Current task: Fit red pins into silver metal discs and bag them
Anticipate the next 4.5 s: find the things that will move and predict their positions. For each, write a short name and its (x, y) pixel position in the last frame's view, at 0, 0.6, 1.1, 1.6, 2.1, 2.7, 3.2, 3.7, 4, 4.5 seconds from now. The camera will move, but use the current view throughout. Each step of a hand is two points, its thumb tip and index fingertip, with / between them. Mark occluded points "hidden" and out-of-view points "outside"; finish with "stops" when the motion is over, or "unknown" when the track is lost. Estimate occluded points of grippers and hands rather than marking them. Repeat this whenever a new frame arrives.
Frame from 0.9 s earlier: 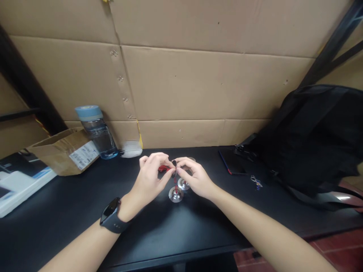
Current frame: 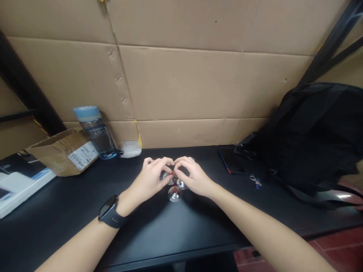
silver metal disc with red pin: (169, 179) (163, 185) (162, 186) (161, 186) (160, 187) (160, 187) (160, 187) (160, 187) (160, 187) hidden
silver metal disc with red pin: (175, 194) (175, 194) (175, 196) (174, 192) (171, 168) (173, 170) (174, 171) (174, 172) (176, 169) (196, 145)
silver metal disc with red pin: (181, 184) (182, 183) (182, 183) (182, 183) (178, 169) (176, 170) (175, 171) (175, 172) (177, 169) (197, 145)
small clear plastic bag: hidden hidden hidden hidden hidden hidden hidden hidden (131, 148) (188, 181)
left hand: (171, 174)/(173, 166) (164, 180)/(169, 179) (177, 192)/(177, 191) (172, 187)/(178, 187) (170, 169)/(173, 162) (172, 170)/(174, 162) (156, 160)/(157, 161) (136, 163)/(134, 162) (134, 155)/(130, 156) (180, 187)/(187, 183)
right hand: (177, 172)/(175, 173) (182, 188)/(178, 185) (186, 181)/(185, 183) (188, 179)/(186, 183) (180, 166)/(180, 169) (176, 169)/(174, 161) (173, 178)/(172, 165) (173, 178)/(172, 166) (175, 173)/(175, 162) (193, 150)/(194, 138)

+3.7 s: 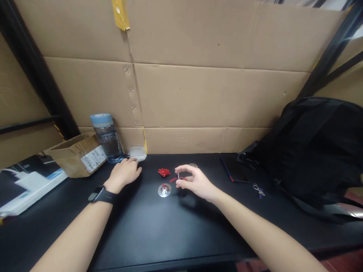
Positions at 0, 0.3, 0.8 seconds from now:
silver metal disc with red pin: (178, 178) (180, 174) (199, 152)
silver metal disc with red pin: (179, 178) (182, 174) (200, 152)
small clear plastic bag: hidden (138, 153) (191, 187)
left hand: (141, 168)/(139, 167) (140, 160)/(137, 161) (184, 192)/(190, 189)
right hand: (177, 183)/(176, 172) (179, 179)/(179, 168) (196, 157)/(198, 146)

